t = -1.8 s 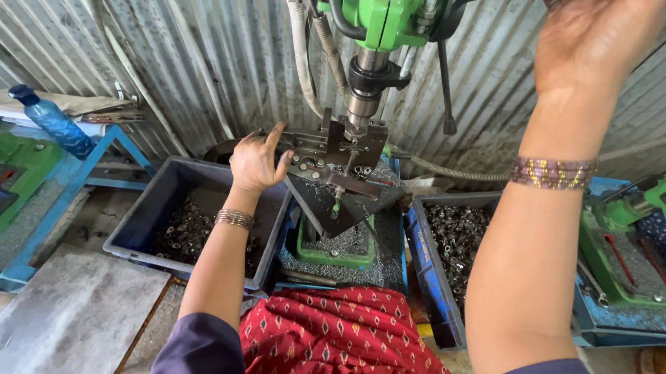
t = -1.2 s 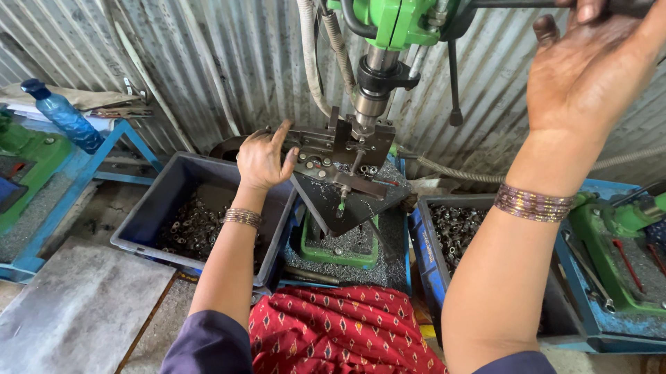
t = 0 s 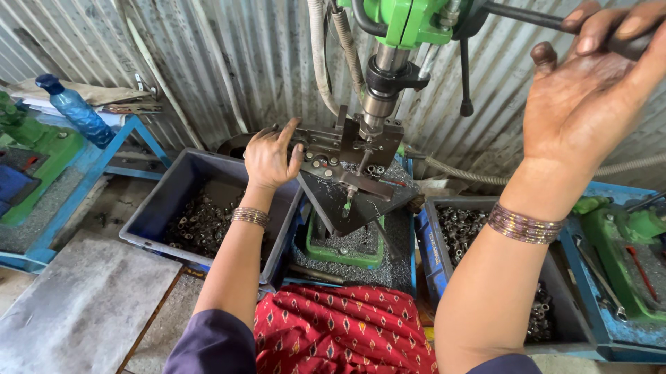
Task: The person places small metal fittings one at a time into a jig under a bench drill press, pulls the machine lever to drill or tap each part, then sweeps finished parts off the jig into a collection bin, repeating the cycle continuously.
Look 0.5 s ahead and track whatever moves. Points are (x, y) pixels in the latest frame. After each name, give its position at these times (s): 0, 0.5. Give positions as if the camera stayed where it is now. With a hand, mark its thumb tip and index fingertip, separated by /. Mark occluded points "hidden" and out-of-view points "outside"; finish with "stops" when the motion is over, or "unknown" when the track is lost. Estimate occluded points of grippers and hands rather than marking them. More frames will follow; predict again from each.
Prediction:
right hand: (664, 41)/(603, 65) (648, 69)/(585, 93)

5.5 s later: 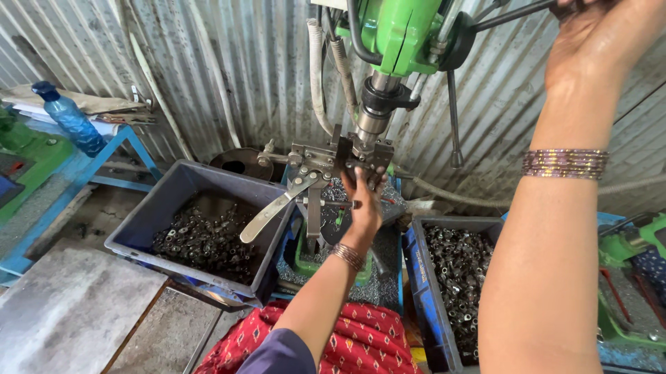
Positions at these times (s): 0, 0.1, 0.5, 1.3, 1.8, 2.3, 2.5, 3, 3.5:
black drill press feed lever: (518, 14) (520, 14) (517, 13) (515, 33) (516, 45) (514, 51) (513, 53) (514, 58) (511, 62)
metal toggle clamp handle: (271, 212) (271, 212) (271, 212) (265, 168) stops
left hand: (357, 166)/(347, 157) (356, 165)/(348, 162) (394, 226)/(385, 202) (302, 160)/(297, 132) (298, 157)/(294, 133) stops
right hand: outside outside outside (632, 24)/(607, 42) (613, 60)/(582, 80) (608, 75)/(572, 99) (606, 80)/(570, 103) (608, 85)/(566, 110) (606, 91)/(560, 117)

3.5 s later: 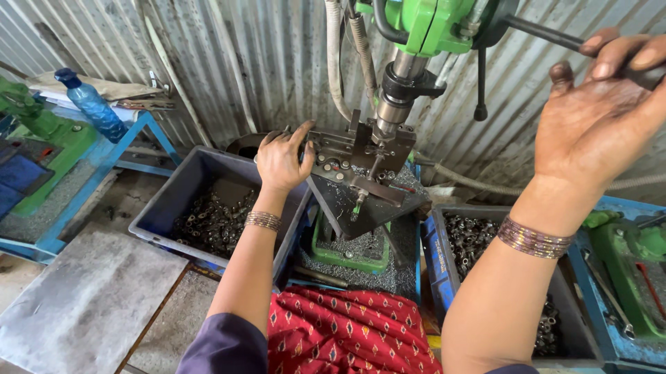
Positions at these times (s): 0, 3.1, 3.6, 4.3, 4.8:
black drill press feed lever: (554, 36) outside outside (520, 7) (565, 8)
metal toggle clamp handle: (283, 155) (285, 199) (285, 199) (281, 153) (285, 153)
left hand: (310, 141)/(311, 119) (374, 156)/(358, 150) (391, 185)/(391, 171) (315, 136)/(306, 121) (315, 133)/(305, 127)
right hand: outside/(609, 99) outside unknown

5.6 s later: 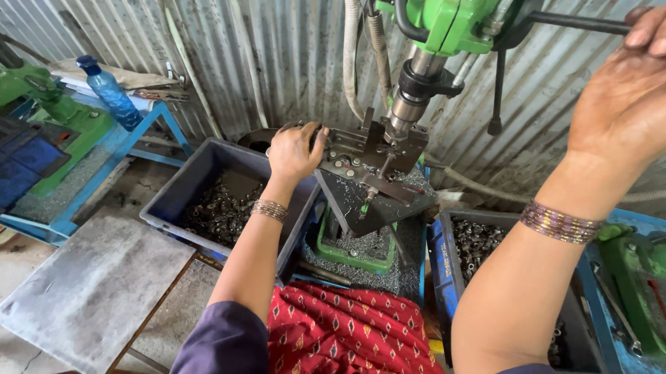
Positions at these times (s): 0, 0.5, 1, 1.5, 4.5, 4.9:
black drill press feed lever: (583, 23) (579, 29) (578, 31) (577, 43) outside outside
metal toggle clamp handle: (295, 148) (293, 148) (293, 148) (294, 148) (288, 190) (288, 190)
left hand: (325, 130)/(318, 127) (324, 129)/(317, 127) (325, 129)/(317, 128) (323, 130)/(316, 128) (382, 154)/(371, 148) (395, 156)/(404, 158)
right hand: (634, 47)/(603, 75) (635, 54)/(602, 84) (623, 67)/(594, 96) (646, 72)/(607, 102) outside outside

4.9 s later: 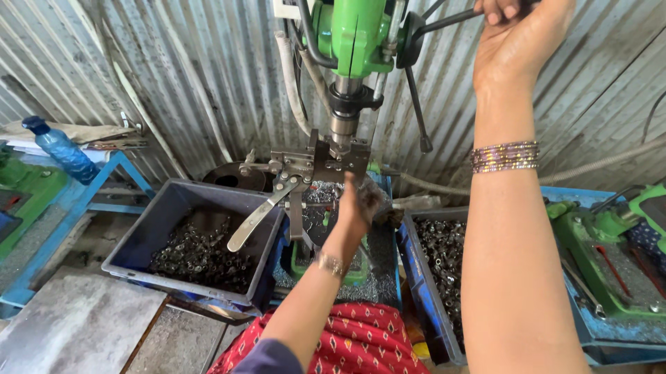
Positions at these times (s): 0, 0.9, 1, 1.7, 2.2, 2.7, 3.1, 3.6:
black drill press feed lever: (456, 19) (462, 25) (463, 33) (463, 40) (461, 44) (461, 49) (462, 51) (451, 73)
metal toggle clamp handle: (256, 217) (253, 178) stops
left hand: (353, 170)/(362, 171) (288, 171)/(276, 141) (288, 170)/(276, 141) (283, 168)/(274, 142) (281, 168)/(274, 142) (281, 167)/(275, 141) stops
right hand: outside outside/(539, 20) (577, 9)/(537, 44) (579, 26)/(536, 56) (580, 38)/(533, 64) (575, 48)/(529, 75) (571, 55)/(525, 83) (546, 93)/(505, 119)

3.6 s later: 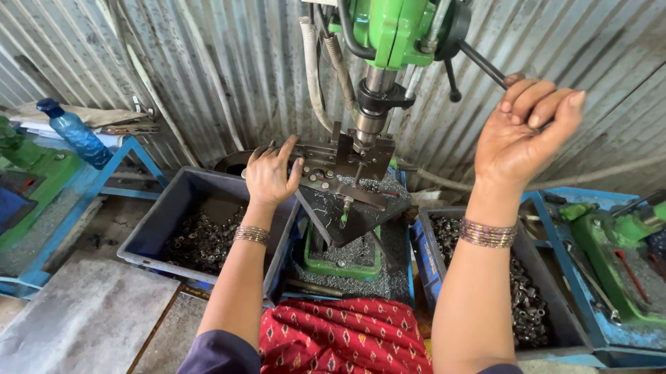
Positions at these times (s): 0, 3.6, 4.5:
black drill press feed lever: (487, 68) (488, 7) (509, 26)
metal toggle clamp handle: (271, 169) (265, 192) (267, 171)
left hand: (303, 159)/(295, 132) (281, 170)/(260, 151) (299, 158)/(292, 134)
right hand: (593, 93)/(543, 119) outside (643, 23)/(591, 57)

